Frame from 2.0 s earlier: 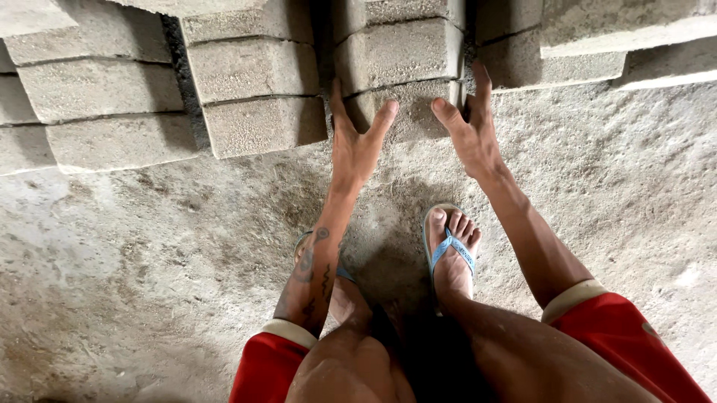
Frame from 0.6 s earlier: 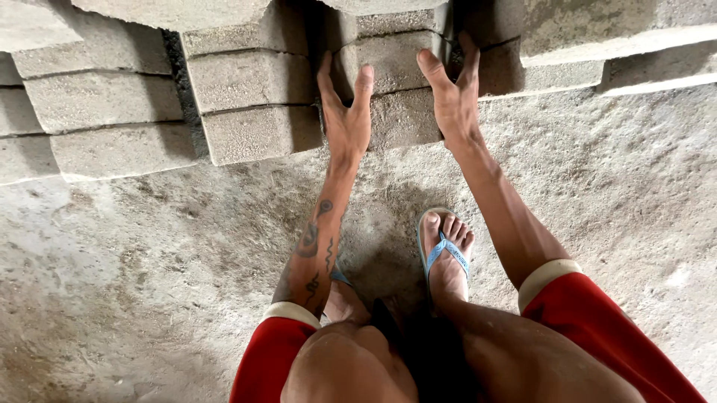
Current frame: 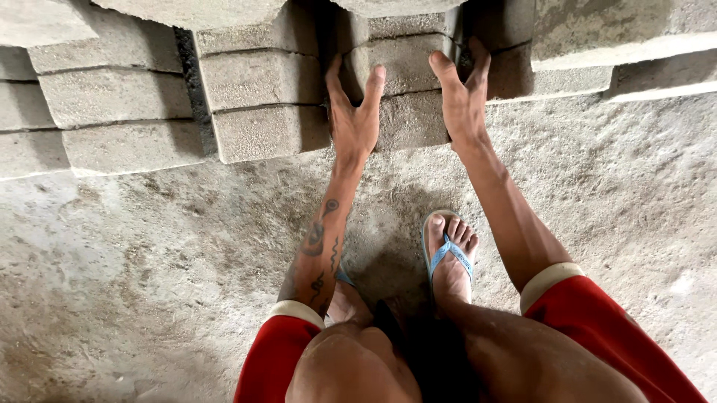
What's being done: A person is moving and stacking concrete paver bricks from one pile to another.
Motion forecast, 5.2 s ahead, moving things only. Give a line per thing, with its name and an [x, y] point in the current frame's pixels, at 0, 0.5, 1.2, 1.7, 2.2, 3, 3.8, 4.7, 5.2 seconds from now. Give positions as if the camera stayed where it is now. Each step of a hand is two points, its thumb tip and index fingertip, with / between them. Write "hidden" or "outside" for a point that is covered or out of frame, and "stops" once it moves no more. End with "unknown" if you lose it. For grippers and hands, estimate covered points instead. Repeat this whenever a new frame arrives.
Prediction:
left hand: [378, 70]/[334, 53] [367, 71]/[329, 60] [366, 94]/[329, 81] [372, 94]/[333, 92] [377, 93]/[335, 89] [357, 100]/[365, 111] [357, 117]/[370, 125] [354, 125]/[365, 141] [385, 143]/[340, 112]
right hand: [437, 55]/[479, 37] [437, 55]/[485, 48] [442, 99]/[471, 72] [434, 101]/[470, 78] [437, 104]/[476, 80] [437, 111]/[477, 76] [441, 108]/[469, 77] [437, 110]/[472, 72] [439, 107]/[475, 72]

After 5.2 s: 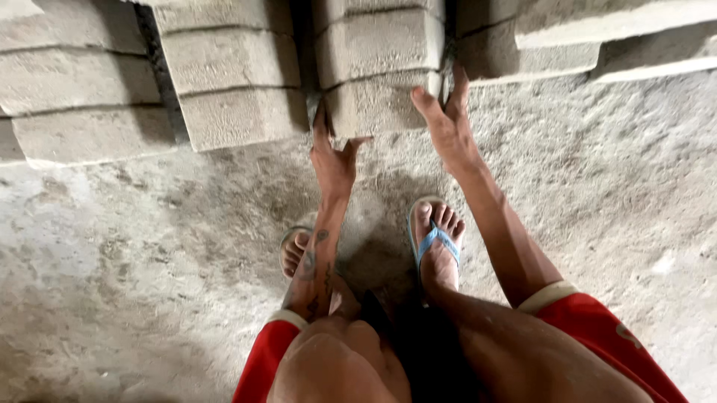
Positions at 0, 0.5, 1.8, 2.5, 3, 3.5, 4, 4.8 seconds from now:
left hand: [367, 135]/[319, 103] [367, 141]/[320, 110] [369, 152]/[334, 130] [327, 150]/[323, 137] [444, 242]/[421, 153] [408, 237]/[372, 157] [405, 193]/[370, 105] [492, 185]/[487, 100]
right hand: [418, 96]/[457, 59] [417, 98]/[454, 62] [413, 88]/[449, 66] [406, 120]/[456, 77] [390, 146]/[358, 111] [369, 135]/[309, 133] [350, 130]/[294, 107] [512, 107]/[416, 122]

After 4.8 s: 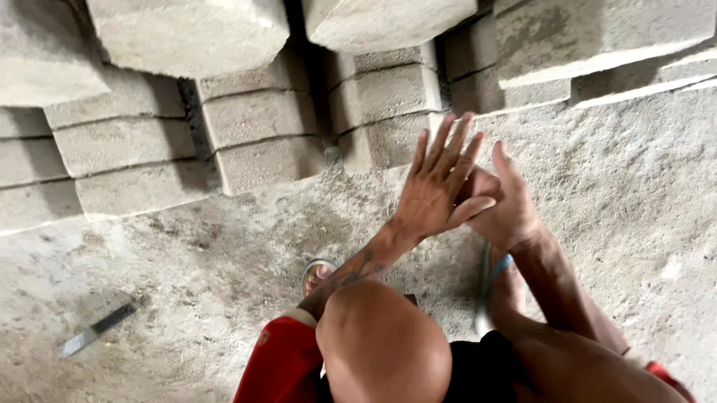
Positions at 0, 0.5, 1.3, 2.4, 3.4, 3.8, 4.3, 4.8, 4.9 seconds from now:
gray hexagonal concrete paver: [599, 39] [599, 39] [621, 15] [665, 51] [574, 163] [559, 139] [561, 134] stops
left hand: [496, 204]/[483, 132] [500, 197]/[489, 137] [536, 51]/[483, 34] [656, 62]/[498, 24] [565, 156]/[469, 134] [541, 132]/[455, 120] [538, 127]/[454, 118] [532, 126]/[453, 119] [531, 124]/[453, 117]
right hand: [505, 137]/[424, 154] [532, 154]/[462, 178] [692, 104]/[638, 89] outside [599, 156]/[601, 108] [583, 135]/[587, 92] [580, 131]/[586, 89] [578, 130]/[584, 93] [586, 126]/[583, 90]

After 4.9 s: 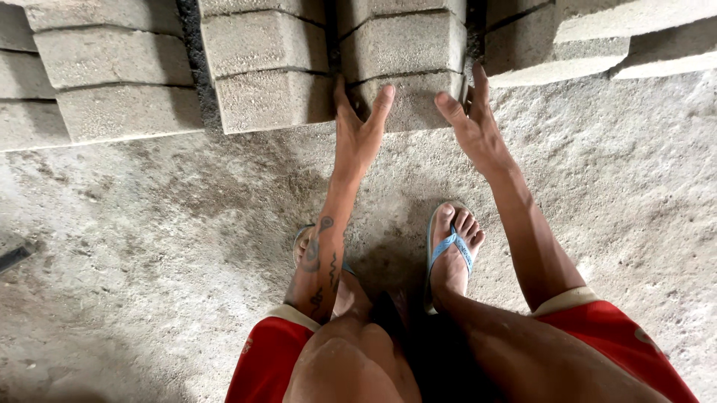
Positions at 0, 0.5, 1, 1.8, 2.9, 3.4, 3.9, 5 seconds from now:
left hand: [389, 90]/[336, 77] [388, 91]/[338, 74] [390, 94]/[352, 58] [451, 134]/[421, 72] [399, 112]/[356, 80] [389, 93]/[361, 54] [387, 116]/[371, 66] [416, 93]/[372, 45]
right hand: [447, 97]/[476, 58] [467, 77]/[463, 56] [524, 96]/[503, 51] [552, 119]/[456, 70] [446, 101]/[477, 69] [445, 106]/[474, 69] [445, 105]/[477, 68] [440, 77]/[471, 42]

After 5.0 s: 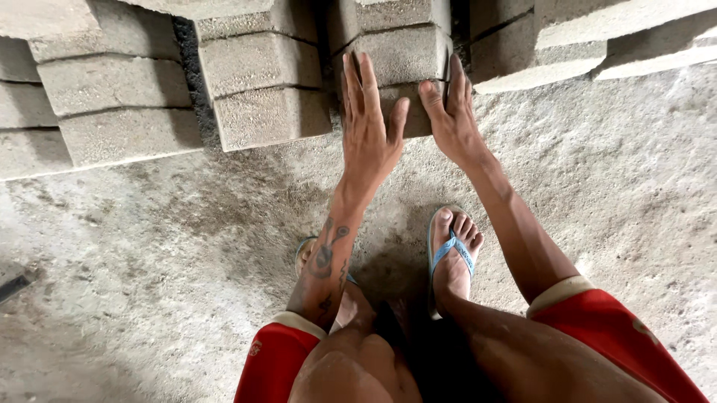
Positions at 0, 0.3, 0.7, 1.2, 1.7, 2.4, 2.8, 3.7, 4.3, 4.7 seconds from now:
gray hexagonal concrete paver: [406, 112] [402, 113] [391, 112] [419, 110] [432, 110] [427, 101] [419, 97] [496, 101] stops
gray hexagonal concrete paver: [616, 19] [616, 19] [616, 19] [616, 19] [616, 19] [616, 19] [616, 19] outside outside outside
left hand: [407, 101]/[363, 59] [405, 101]/[365, 58] [402, 103]/[363, 59] [413, 99]/[376, 51] [425, 101]/[391, 56] [410, 90]/[374, 48] [405, 89]/[361, 51] outside outside [713, 7]/outside
right hand: [429, 86]/[456, 52] [423, 85]/[450, 53] [415, 85]/[442, 53] [429, 87]/[452, 45] [430, 97]/[458, 54] [459, 117]/[466, 86] [585, 94]/[528, 72] outside outside outside

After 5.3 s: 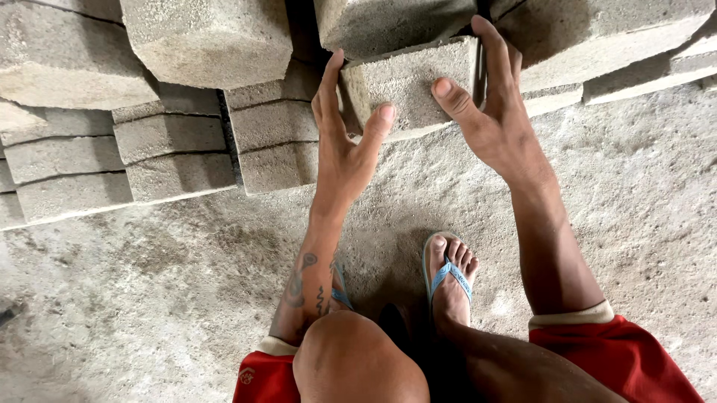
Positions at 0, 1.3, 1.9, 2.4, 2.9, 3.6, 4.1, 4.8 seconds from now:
gray hexagonal concrete paver: [412, 90] [412, 187] stops
left hand: [390, 110]/[336, 55] [400, 205]/[349, 156] [390, 178]/[349, 155] [379, 99]/[330, 96] [387, 93]/[336, 105] [382, 99]/[345, 101] [369, 103]/[338, 102] [403, 175]/[348, 155]
right hand: [439, 88]/[479, 18] [427, 201]/[485, 137] [412, 172]/[455, 138] [418, 107]/[446, 68] [409, 93]/[467, 97] [410, 98]/[465, 91] [426, 101]/[469, 95] [416, 169]/[454, 139]

